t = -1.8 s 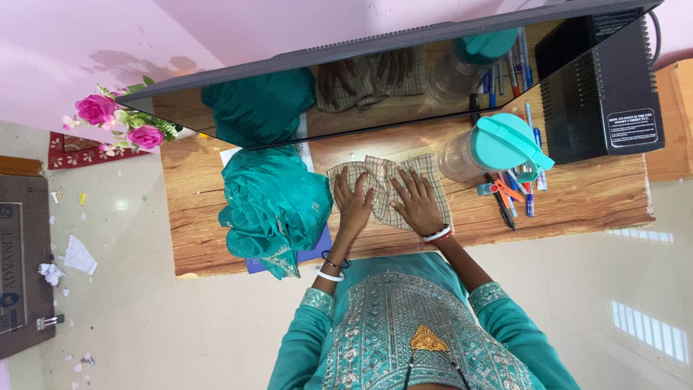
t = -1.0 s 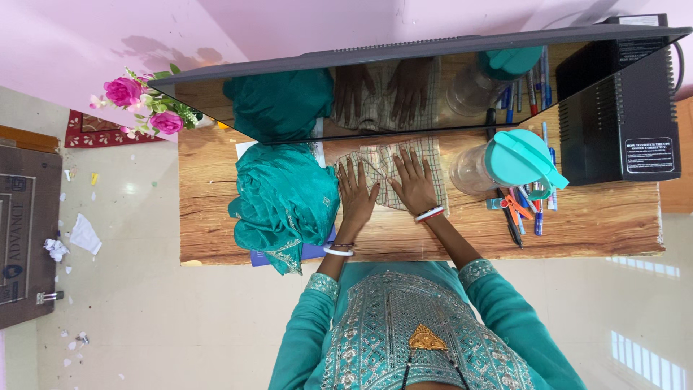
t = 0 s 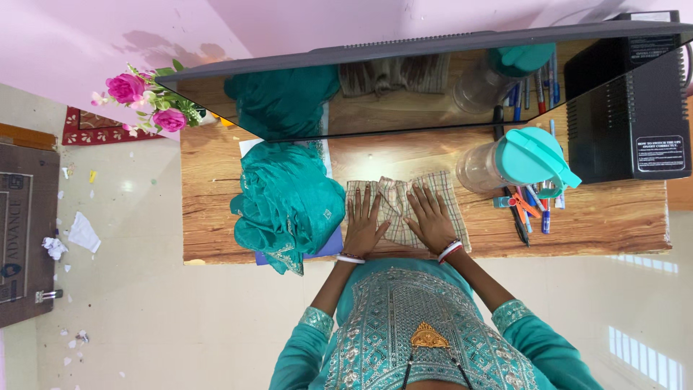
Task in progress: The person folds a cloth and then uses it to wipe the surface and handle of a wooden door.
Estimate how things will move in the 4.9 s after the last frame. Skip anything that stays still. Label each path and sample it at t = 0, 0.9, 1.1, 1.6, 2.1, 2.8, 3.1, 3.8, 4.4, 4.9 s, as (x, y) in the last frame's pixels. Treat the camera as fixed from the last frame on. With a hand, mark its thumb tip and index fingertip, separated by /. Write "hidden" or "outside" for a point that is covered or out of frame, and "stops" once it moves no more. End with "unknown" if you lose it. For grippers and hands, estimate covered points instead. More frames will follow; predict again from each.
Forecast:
beige checked cloth: (403, 210) (396, 225) (394, 215) (409, 219) (396, 216) (410, 243) (375, 260) (195, 241) (201, 204) (204, 190)
left hand: (390, 221)/(377, 193) (386, 235)/(377, 206) (380, 228)/(371, 200) (400, 221)/(393, 193) (397, 224)/(372, 199) (401, 262)/(390, 236) (364, 272)/(359, 248) (200, 246)/(171, 237) (205, 219)/(181, 202) (208, 208)/(183, 188)
right hand: (405, 220)/(410, 192) (397, 231)/(407, 205) (390, 223)/(397, 196) (406, 226)/(423, 201) (393, 226)/(399, 195) (413, 250)/(410, 227) (380, 257)/(381, 240) (195, 237)/(188, 220) (207, 204)/(201, 183) (211, 194)/(205, 171)

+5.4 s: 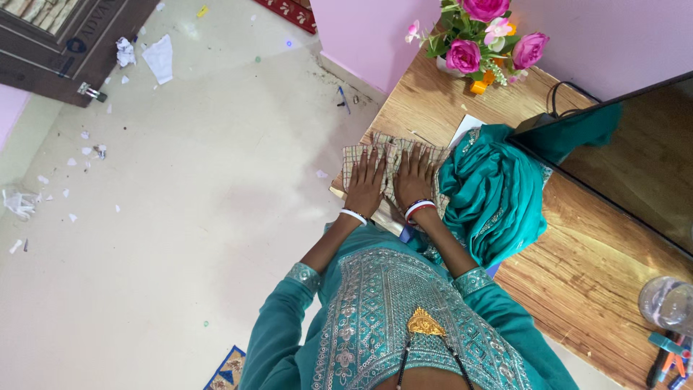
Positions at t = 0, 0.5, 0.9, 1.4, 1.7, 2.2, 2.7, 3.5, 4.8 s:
beige checked cloth: (393, 171) (387, 167) (400, 150) (400, 150) (406, 136) (413, 124) (394, 148) (383, 174) (383, 208)
left hand: (381, 192)/(380, 158) (376, 186)/(375, 153) (390, 170)/(387, 138) (392, 173)/(391, 140) (395, 160)/(397, 125) (402, 148)/(403, 112) (384, 176)/(382, 140) (375, 196)/(371, 163) (373, 226)/(367, 200)
right hand: (393, 176)/(406, 150) (391, 171)/(402, 146) (403, 158)/(414, 134) (406, 156)/(420, 134) (404, 145)/(424, 122) (414, 126)/(433, 105) (392, 155)/(408, 128) (381, 177)/(394, 153) (397, 209)/(394, 190)

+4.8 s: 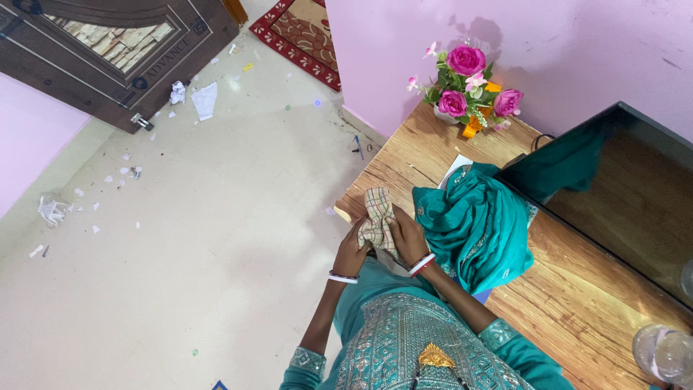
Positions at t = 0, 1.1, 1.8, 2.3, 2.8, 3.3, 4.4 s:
beige checked cloth: (378, 222) (562, 331) (573, 303) (582, 314) (578, 304) (598, 312) (584, 311)
left hand: (369, 241)/(365, 216) (539, 345)/(552, 317) (560, 300)/(559, 272) (554, 312)/(558, 280) (542, 292)/(547, 256) (566, 293)/(560, 271) (568, 302)/(575, 270)
right hand: (389, 219)/(388, 204) (560, 338)/(574, 321) (573, 292)/(582, 275) (576, 310)/(583, 290) (589, 295)/(615, 276) (659, 322)/(672, 314) (598, 299)/(634, 285)

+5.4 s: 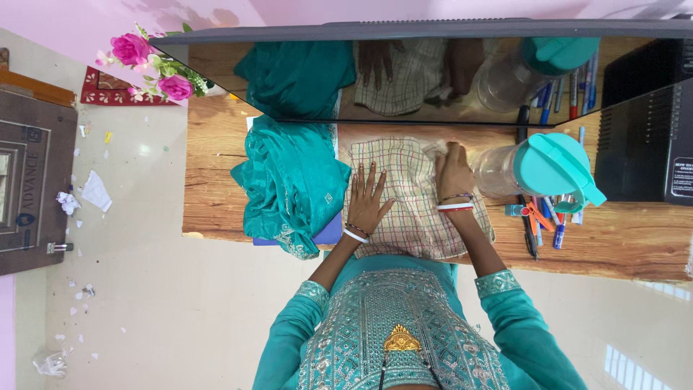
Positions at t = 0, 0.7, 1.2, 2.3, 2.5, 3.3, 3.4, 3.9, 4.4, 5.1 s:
beige checked cloth: (412, 198) (412, 184) (414, 193) (403, 219) (395, 226) (323, 280) (316, 285) (303, 292) (248, 307) (90, 296)
left hand: (394, 198)/(383, 170) (399, 170)/(390, 143) (402, 191)/(397, 162) (392, 229)/(389, 202) (379, 240)/(379, 218) (313, 297)/(316, 282) (307, 298)/(307, 282) (295, 308)/(292, 295) (239, 319)/(239, 312) (129, 296)/(141, 284)
right hand: (438, 156)/(450, 146) (410, 160)/(416, 135) (414, 181)/(416, 156) (403, 223)/(404, 199) (393, 226)/(395, 205) (342, 294)/(332, 281) (339, 296)/(333, 283) (318, 296)/(314, 285) (258, 304)/(255, 292) (56, 304)/(27, 310)

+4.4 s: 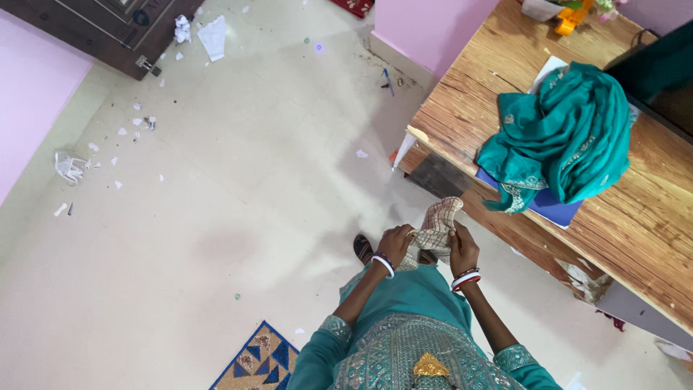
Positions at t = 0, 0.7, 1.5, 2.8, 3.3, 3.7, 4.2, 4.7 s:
beige checked cloth: (433, 230) (288, 123) outside outside outside outside outside outside
left hand: (412, 234)/(412, 228) (299, 148)/(307, 144) outside outside outside outside outside outside
right hand: (453, 233)/(453, 220) (289, 109)/(266, 96) outside outside outside outside outside outside

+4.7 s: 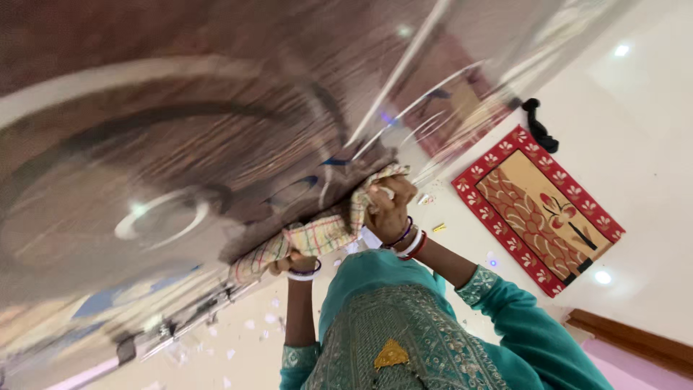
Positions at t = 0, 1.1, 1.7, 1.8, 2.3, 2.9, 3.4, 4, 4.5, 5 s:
beige checked cloth: (323, 231) (307, 224) (340, 179) (326, 205) (205, 278) (133, 337) (132, 355) (202, 318) (307, 247) (345, 209)
left hand: (317, 230)/(297, 221) (308, 224)/(296, 214) (315, 213)/(297, 199) (309, 219)/(291, 208) (230, 263)/(223, 253) (157, 309)/(150, 297) (164, 345)/(154, 334) (226, 307)/(219, 297) (299, 259)/(272, 259) (316, 229)/(303, 238)
right hand: (375, 199)/(372, 189) (335, 212)/(326, 190) (363, 180)/(395, 159) (344, 203)/(358, 177) (232, 282)/(212, 277) (152, 335)/(125, 341) (167, 353)/(136, 356) (234, 304)/(207, 306) (328, 254)/(316, 233) (352, 203)/(373, 177)

